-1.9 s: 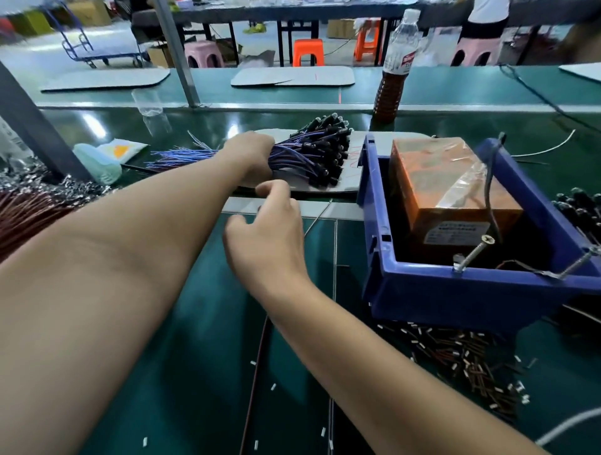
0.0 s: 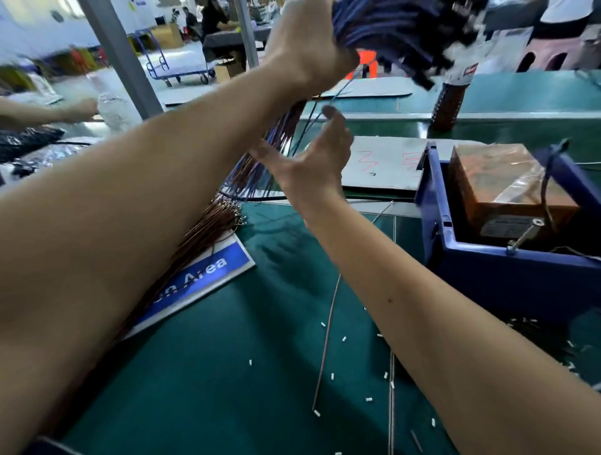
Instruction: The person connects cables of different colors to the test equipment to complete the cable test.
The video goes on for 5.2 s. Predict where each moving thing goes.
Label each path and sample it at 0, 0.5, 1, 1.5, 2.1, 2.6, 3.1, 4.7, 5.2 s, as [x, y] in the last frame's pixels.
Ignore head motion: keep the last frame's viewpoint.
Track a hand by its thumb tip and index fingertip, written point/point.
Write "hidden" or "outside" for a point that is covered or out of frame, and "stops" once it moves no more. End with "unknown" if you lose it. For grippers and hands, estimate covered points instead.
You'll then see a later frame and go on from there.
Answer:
bundle of blue and brown cables with black sockets: hidden [324, 117] [289, 196] [288, 209] [295, 183] [342, 225] stops
loose brown wire: [335, 293] [335, 293] [335, 293] [335, 293] [359, 314] hidden hidden hidden hidden
right hand: [246, 134]/[319, 114] [267, 134]/[276, 136] [288, 199]/[280, 206] [329, 217]/[336, 206] [363, 235]/[353, 234] [280, 219]/[293, 208] [290, 209]/[300, 209] unknown

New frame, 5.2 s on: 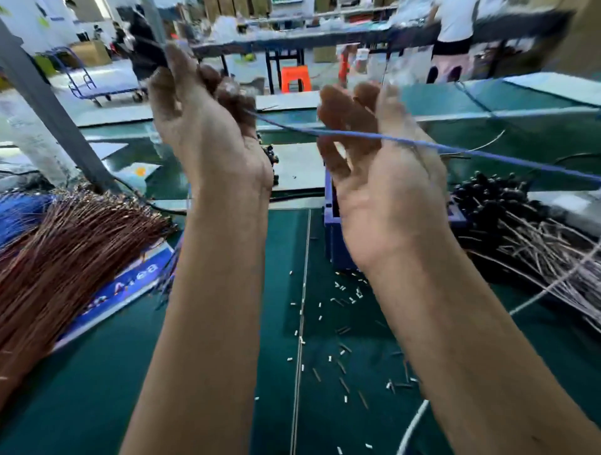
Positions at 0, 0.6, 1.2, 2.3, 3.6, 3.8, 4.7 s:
blue and brown cable with bulb socket: hidden hidden [406, 307] [350, 329] [388, 339] [398, 338] [399, 325]

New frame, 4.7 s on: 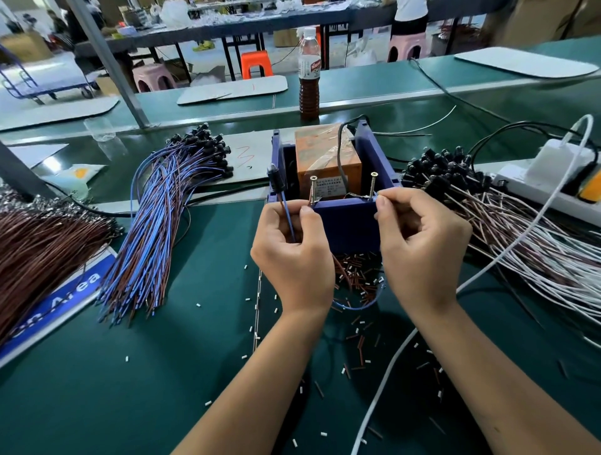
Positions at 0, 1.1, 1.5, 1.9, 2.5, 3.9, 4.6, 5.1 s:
blue and brown cable with bulb socket: [349, 309] [349, 313] [349, 308] [350, 310] [346, 310] [156, 286] [207, 304] [207, 304]
left hand: [301, 210]/[310, 212] [307, 212]/[299, 199] [304, 216]/[309, 201] [302, 222]/[312, 206] [299, 222]/[311, 203] [247, 203]/[244, 209] [193, 181]/[187, 183] [152, 169]/[143, 168]
right hand: [390, 195]/[382, 197] [389, 199]/[381, 199] [389, 199]/[380, 196] [389, 199]/[378, 197] [388, 199]/[380, 196] [167, 282]/[193, 305] [218, 286]/[220, 283] [194, 263]/[206, 262]

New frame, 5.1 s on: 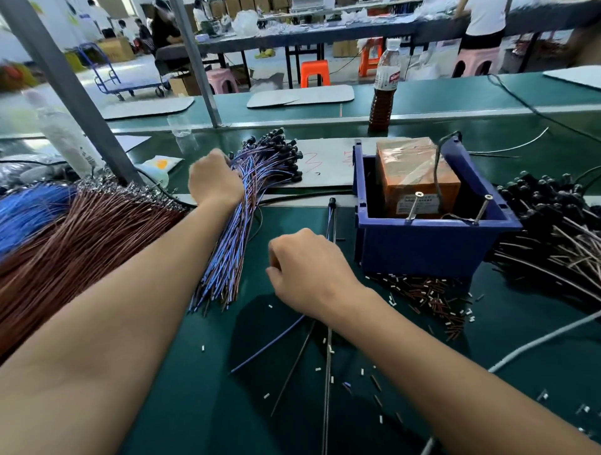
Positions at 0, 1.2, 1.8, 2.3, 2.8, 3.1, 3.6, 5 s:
blue and brown cable with bulb socket: hidden [269, 222] [261, 250] [293, 241] [335, 230] [365, 222] [427, 265] [407, 326]
left hand: [233, 167]/[225, 165] [269, 251]/[267, 260] [303, 185]/[291, 204] unknown
right hand: [272, 264]/[283, 265] [270, 199]/[248, 221] [259, 220]/[259, 230] unknown

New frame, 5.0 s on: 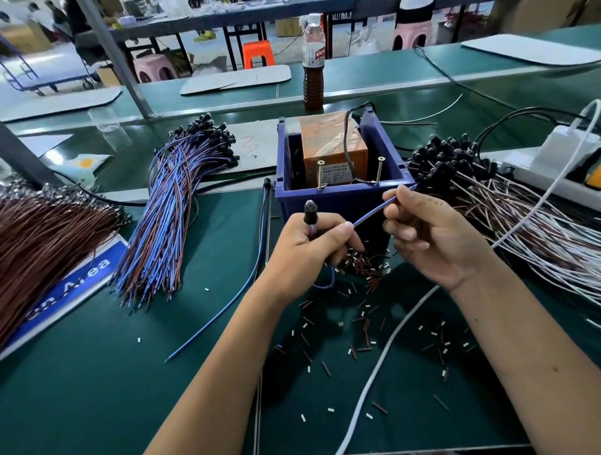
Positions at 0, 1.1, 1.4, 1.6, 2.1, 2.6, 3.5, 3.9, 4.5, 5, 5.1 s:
blue and brown cable with bulb socket: [327, 284] [305, 309] [305, 310] [306, 309] [317, 305] [333, 296] [332, 282] [332, 282] [180, 213] [174, 207] [156, 188]
left hand: [344, 224]/[356, 248] [348, 226]/[347, 238] [348, 230]/[345, 242] [348, 230]/[345, 243] [340, 210]/[337, 226] [328, 202]/[331, 219] [308, 190]/[315, 194] [309, 190]/[315, 194] [180, 133]/[185, 161] [171, 134]/[166, 130] [163, 114]/[154, 107]
right hand: [398, 192]/[384, 199] [375, 198]/[358, 216] [361, 212]/[358, 218] [359, 211]/[357, 220] [356, 214]/[342, 213] [373, 195]/[370, 204] [396, 178]/[385, 179] [396, 180]/[386, 182] [342, 182]/[328, 202] [190, 212]/[206, 250] [179, 198]/[193, 242]

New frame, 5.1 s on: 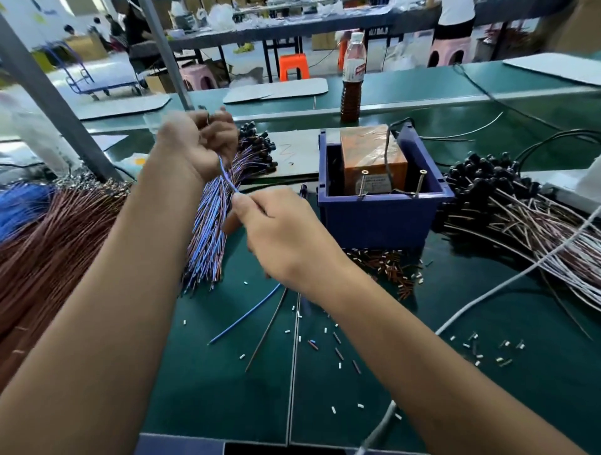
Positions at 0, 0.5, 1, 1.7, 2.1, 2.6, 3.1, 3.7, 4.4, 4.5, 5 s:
blue and brown cable with bulb socket: [230, 185] [280, 250] [272, 279] stops
blue and brown cable with bulb socket: hidden hidden hidden hidden [218, 136] [227, 129] [300, 216] [388, 246] stops
left hand: [223, 121]/[219, 115] [303, 194]/[298, 204] [246, 180]/[232, 175] [222, 145]/[220, 150] [204, 117]/[211, 127] unknown
right hand: [239, 195]/[244, 236] [261, 288]/[267, 288] [247, 254]/[264, 256] [239, 218]/[246, 218] [231, 193]/[234, 192] [238, 146]/[226, 174] [377, 209]/[378, 216] [402, 230]/[400, 242] [410, 236]/[407, 238] [415, 227]/[416, 229] [413, 226]/[408, 230]

